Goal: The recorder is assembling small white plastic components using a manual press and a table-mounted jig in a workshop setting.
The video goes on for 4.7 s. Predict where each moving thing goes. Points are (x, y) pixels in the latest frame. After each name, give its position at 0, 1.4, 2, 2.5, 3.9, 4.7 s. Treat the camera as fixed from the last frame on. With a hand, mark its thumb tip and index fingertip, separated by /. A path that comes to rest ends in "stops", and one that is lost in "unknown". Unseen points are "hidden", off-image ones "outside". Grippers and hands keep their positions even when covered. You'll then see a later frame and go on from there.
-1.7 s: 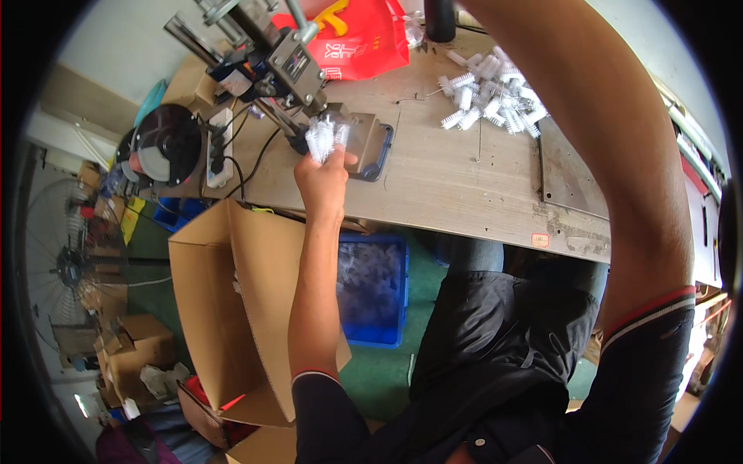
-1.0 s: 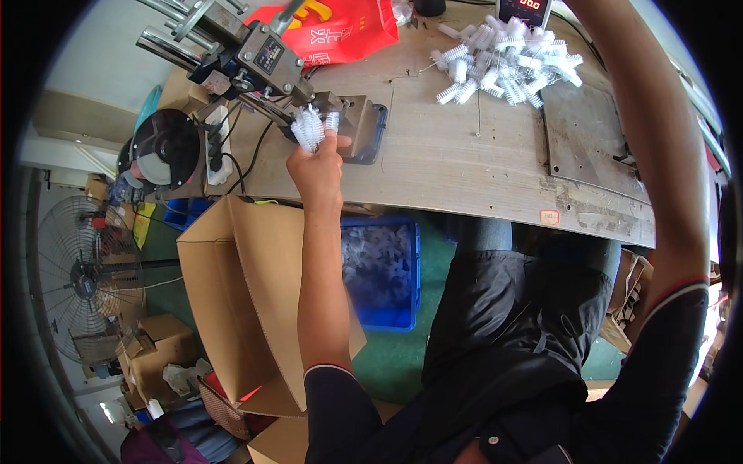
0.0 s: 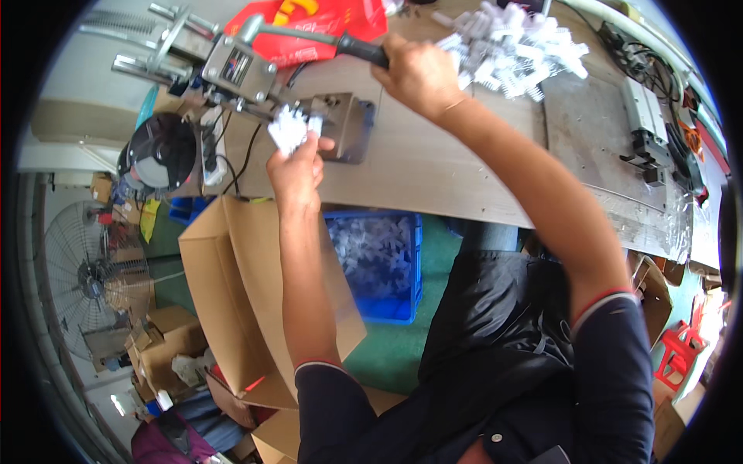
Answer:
bunch of small white plastic brush parts: (293, 129) (476, 187) (602, 231) (596, 260) (637, 303) (445, 221)
metal press lever with black grip: (334, 43) hidden hidden hidden outside outside
left hand: (313, 136)/(314, 134) (491, 195)/(495, 179) (608, 236)/(612, 229) (594, 265)/(597, 263) (632, 312)/(629, 313) (464, 231)/(460, 224)
right hand: (374, 69)/(392, 58) (542, 194)/(534, 190) (635, 265)/(623, 258) (614, 272)/(607, 271) (642, 340)/(639, 337) (601, 266)/(594, 256)

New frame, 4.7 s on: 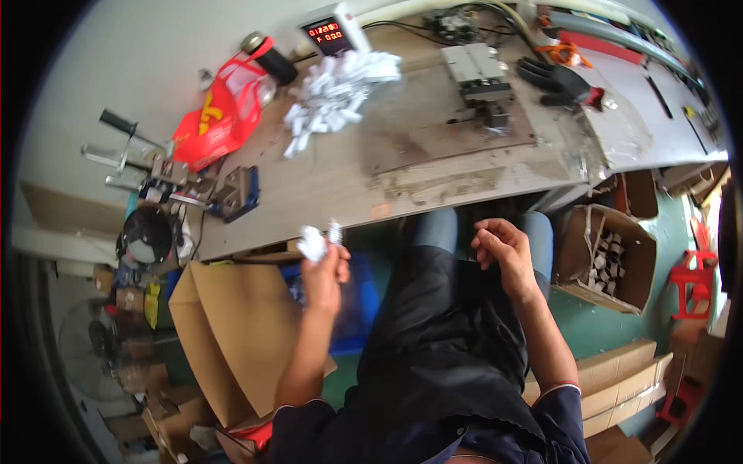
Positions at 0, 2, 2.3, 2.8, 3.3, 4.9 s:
bunch of small white plastic brush parts: (317, 241) (539, 238) (507, 236) (534, 249) (621, 147) (605, 371)
left hand: (334, 245)/(334, 241) (542, 252)/(544, 249) (508, 249)/(509, 247) (535, 265)/(539, 260) (625, 168)/(626, 165) (600, 377)/(598, 378)
right hand: (482, 233)/(478, 227) (572, 314)/(573, 306) (533, 292)/(531, 284) (582, 287)/(564, 282) (677, 350)/(673, 330) (447, 261)/(435, 271)

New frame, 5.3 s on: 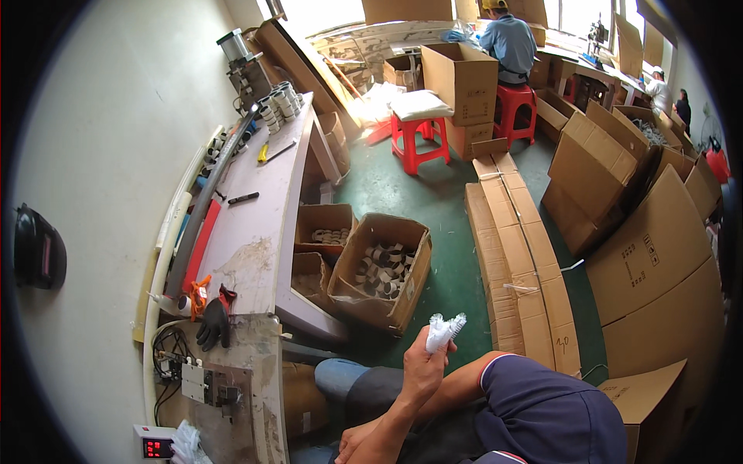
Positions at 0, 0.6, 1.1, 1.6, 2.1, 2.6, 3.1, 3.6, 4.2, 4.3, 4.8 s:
bunch of small white plastic brush parts: (442, 332) (419, 345) (421, 346) (424, 360) (406, 365) (364, 371) (328, 393) (330, 395) (339, 402) (341, 411) outside
left hand: (446, 337)/(449, 330) (425, 352)/(426, 347) (428, 353)/(429, 347) (429, 368)/(431, 359) (415, 370)/(418, 358) (367, 383)/(368, 376) (341, 390)/(342, 385) (343, 395)/(343, 390) (346, 410)/(344, 406) (348, 418)/(346, 414) outside
right hand: outside outside outside outside outside (347, 377)/(346, 384) (334, 369)/(337, 381) (333, 378)/(340, 389) (336, 369)/(341, 383) (335, 364)/(342, 378) (337, 414)/(335, 409)

